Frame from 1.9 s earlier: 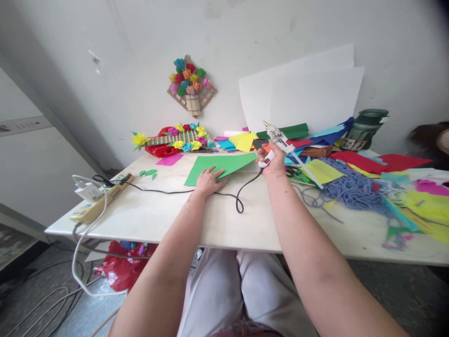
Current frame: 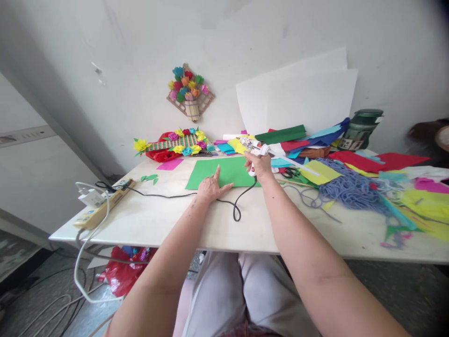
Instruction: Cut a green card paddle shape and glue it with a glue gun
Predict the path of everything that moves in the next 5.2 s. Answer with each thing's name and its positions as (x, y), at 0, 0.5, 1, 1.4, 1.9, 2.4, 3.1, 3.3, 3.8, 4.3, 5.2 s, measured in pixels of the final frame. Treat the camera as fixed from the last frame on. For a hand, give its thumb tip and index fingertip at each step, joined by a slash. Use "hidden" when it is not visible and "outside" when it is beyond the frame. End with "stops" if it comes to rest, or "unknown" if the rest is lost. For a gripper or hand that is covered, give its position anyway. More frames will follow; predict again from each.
white hot glue gun: (257, 151) (255, 151) (251, 153) (250, 153) (249, 155) stops
right hand: (245, 152)/(248, 157) (243, 153)/(245, 157) (241, 156)/(243, 159) (240, 157)/(242, 161) (238, 159)/(240, 162) stops

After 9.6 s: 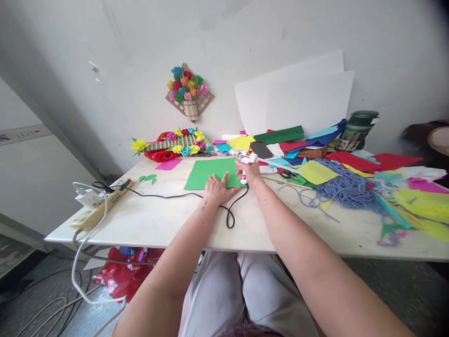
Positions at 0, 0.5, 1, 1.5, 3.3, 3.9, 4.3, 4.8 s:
green card sheet: (217, 172) (217, 172) (219, 171) (216, 169) (212, 169) (212, 167) (212, 167) (214, 161)
white hot glue gun: (246, 158) (246, 158) (256, 153) (260, 151) (256, 152) (253, 152) (254, 150) (257, 150)
left hand: (241, 187)/(227, 172) (239, 188)/(228, 173) (238, 186)/(234, 181) (224, 181)/(226, 182) (212, 170)/(209, 171) (225, 179)/(223, 158) (220, 175)/(215, 163) (213, 171)/(209, 173)
right hand: (236, 161)/(237, 164) (235, 161)/(237, 163) (246, 154)/(248, 157) (250, 150)/(251, 154) (245, 153)/(245, 157) (243, 154)/(243, 158) (244, 152)/(244, 153) (248, 157)/(245, 159)

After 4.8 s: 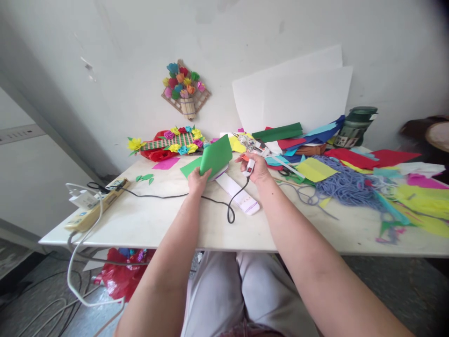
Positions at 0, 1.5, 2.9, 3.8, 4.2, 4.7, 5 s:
white hot glue gun: (254, 148) (235, 166) (231, 168) (234, 166) (230, 168) (227, 171) (226, 171)
right hand: (245, 155)/(243, 157) (234, 177)/(233, 176) (229, 178)/(229, 178) (232, 176)/(233, 175) (230, 180)/(232, 178) (227, 183)/(231, 181) (227, 183)/(232, 181)

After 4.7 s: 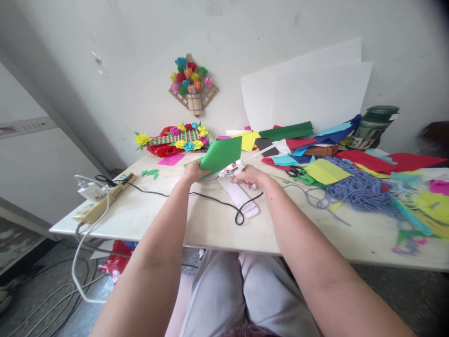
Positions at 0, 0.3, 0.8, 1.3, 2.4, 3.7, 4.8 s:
white hot glue gun: (233, 169) (232, 170) (232, 170) (230, 169) (230, 171) (226, 173) (224, 175)
right hand: (233, 182)/(237, 180) (232, 182)/(238, 179) (232, 181)/(237, 179) (229, 180)/(231, 178) (229, 181)/(230, 179) (228, 182)/(225, 179) (225, 183)/(222, 178)

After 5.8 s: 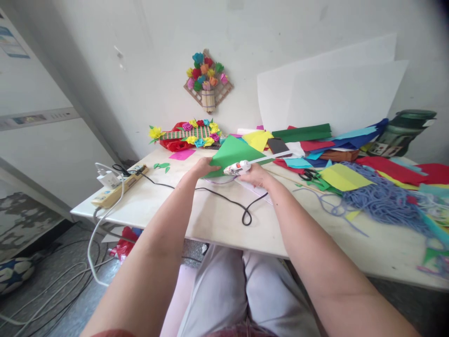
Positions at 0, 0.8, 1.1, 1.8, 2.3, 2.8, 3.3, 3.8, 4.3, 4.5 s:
green card sheet: (234, 154) (229, 159) (226, 160) (231, 159) (229, 161) (225, 164) (226, 165) (224, 167) (226, 168) (229, 168)
white hot glue gun: (239, 168) (268, 145) (275, 142) (278, 139) (279, 140) (276, 142) (274, 144) (272, 148) stops
white paddle-shaped cutout: (236, 181) (236, 181) (236, 181) (236, 181) (236, 181) (236, 181) (236, 181) (236, 181) (236, 181) (257, 192)
left hand: (222, 169)/(218, 167) (222, 170)/(210, 176) (223, 173)/(210, 179) (221, 166)/(208, 173) (220, 169)/(209, 179) (225, 180)/(213, 179) (233, 177)/(219, 181) (237, 188)/(222, 189) (229, 185)/(235, 181) (213, 179)/(225, 176)
right hand: (239, 178)/(240, 176) (262, 157)/(258, 160) (268, 152)/(264, 155) (273, 150)/(269, 152) (272, 148)/(268, 151) (269, 149)/(267, 152) (265, 150)/(264, 151) (259, 153)/(258, 154) stops

